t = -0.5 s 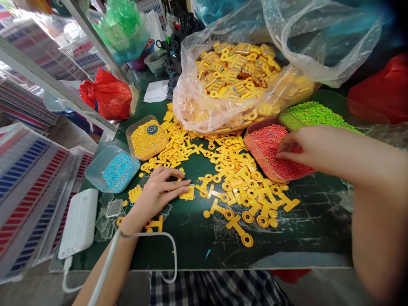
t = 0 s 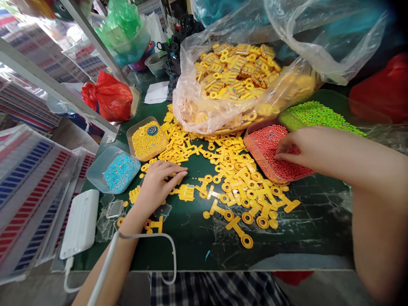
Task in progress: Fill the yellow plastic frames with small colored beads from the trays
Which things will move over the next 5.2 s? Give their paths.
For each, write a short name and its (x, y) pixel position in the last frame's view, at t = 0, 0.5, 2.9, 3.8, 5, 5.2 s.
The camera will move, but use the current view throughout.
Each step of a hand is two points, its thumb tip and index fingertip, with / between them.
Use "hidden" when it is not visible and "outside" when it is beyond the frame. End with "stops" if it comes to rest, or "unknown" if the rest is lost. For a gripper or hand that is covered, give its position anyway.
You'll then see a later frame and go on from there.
left hand: (186, 173)/(188, 171) (197, 172)/(196, 174) (186, 188)/(183, 191) (184, 207)/(185, 206) (185, 197)/(186, 185) (185, 196)/(186, 184)

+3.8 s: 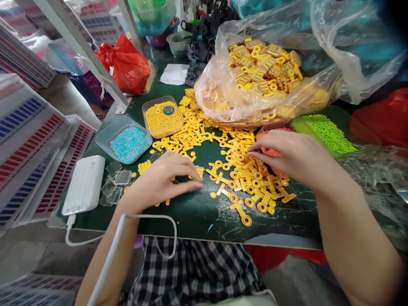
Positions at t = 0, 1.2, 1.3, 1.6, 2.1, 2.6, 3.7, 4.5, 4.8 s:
left hand: (203, 179)/(199, 182) (194, 177)/(196, 167) (194, 176)/(196, 166) (194, 177)/(196, 167) (193, 176)/(196, 167) (193, 177)/(196, 166) (195, 173)/(197, 161) stops
right hand: (250, 151)/(249, 156) (198, 172)/(199, 174) (197, 172)/(199, 174) (197, 172)/(199, 174) (196, 174)/(196, 174) (198, 172)/(196, 171) (277, 135)/(276, 137) (243, 143)/(241, 144) (243, 142)/(242, 145)

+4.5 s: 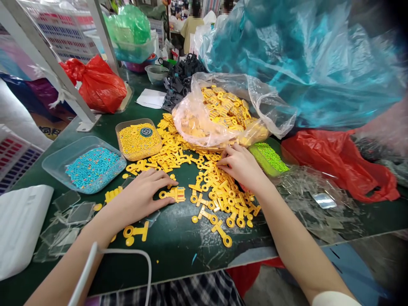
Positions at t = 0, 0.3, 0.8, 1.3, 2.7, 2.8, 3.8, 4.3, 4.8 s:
left hand: (177, 198)/(177, 186) (177, 199)/(177, 186) (174, 193)/(171, 181) (172, 189)/(168, 178) (175, 206)/(176, 191) (175, 204)/(176, 191) (178, 203)/(177, 191) (177, 200)/(174, 185) (173, 193)/(169, 180)
right hand: (218, 165)/(217, 166) (218, 165)/(218, 167) (262, 147)/(263, 151) (278, 164)/(278, 160) (179, 203)/(182, 204) (179, 203)/(181, 202) (179, 204)/(177, 200) (195, 182)/(190, 176) (285, 163)/(282, 161)

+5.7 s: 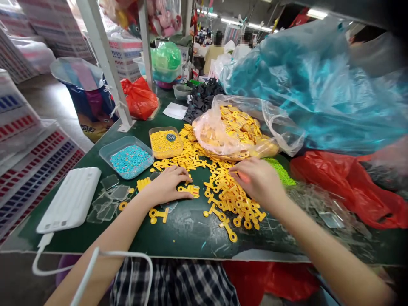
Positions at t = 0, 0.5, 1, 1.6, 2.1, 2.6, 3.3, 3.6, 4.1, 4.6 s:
clear plastic cover: hidden hidden hidden hidden hidden (316, 229) (233, 200) (215, 192) (210, 192) (206, 185)
left hand: (193, 197)/(192, 184) (192, 199)/(191, 187) (193, 197)/(192, 185) (194, 189)/(192, 175) (195, 188)/(193, 177) (198, 193)/(195, 180) (207, 198)/(207, 191) (208, 196)/(203, 199) (203, 188)/(198, 197) (204, 191)/(204, 181)
right hand: (231, 174)/(229, 175) (195, 197)/(195, 198) (204, 188)/(202, 188) (204, 194)/(206, 193) (308, 222)/(316, 217) (296, 220)/(301, 218) (232, 204)/(235, 193) (214, 197)/(215, 184) (213, 198)/(209, 182) (204, 181)/(198, 178)

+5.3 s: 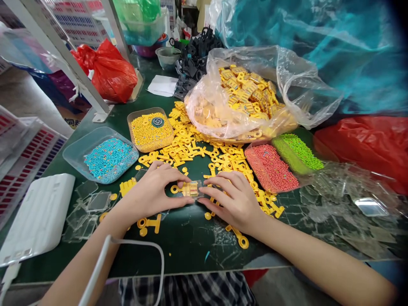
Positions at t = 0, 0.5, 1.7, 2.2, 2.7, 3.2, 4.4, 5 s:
left hand: (195, 201)/(189, 186) (200, 206)/(194, 190) (191, 197)/(187, 183) (190, 196)/(187, 183) (192, 197)/(188, 182) (189, 196)/(186, 185) (165, 164)/(168, 153) (170, 167)/(174, 165)
right hand: (200, 197)/(200, 191) (206, 206)/(203, 211) (200, 201)/(205, 201) (200, 196)/(197, 184) (203, 197)/(197, 186) (210, 193)/(197, 188) (274, 52)/(266, 69) unknown

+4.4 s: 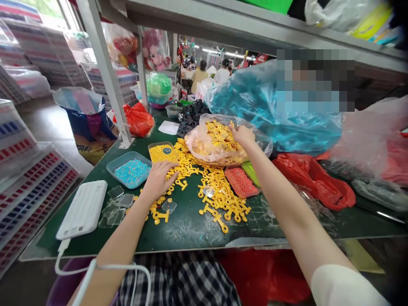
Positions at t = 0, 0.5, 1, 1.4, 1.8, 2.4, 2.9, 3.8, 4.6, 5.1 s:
yellow slotted plastic frame with ring handle: hidden hidden hidden hidden hidden hidden (213, 177) (201, 199) (197, 201) (195, 198)
left hand: (179, 173)/(180, 168) (180, 178)/(181, 178) (178, 176)/(178, 175) (175, 175)/(177, 174) (176, 176)/(178, 176) (199, 202)/(200, 195) (198, 186)/(197, 187) (192, 192)/(194, 190) (183, 180)/(185, 179) (172, 172)/(173, 170)

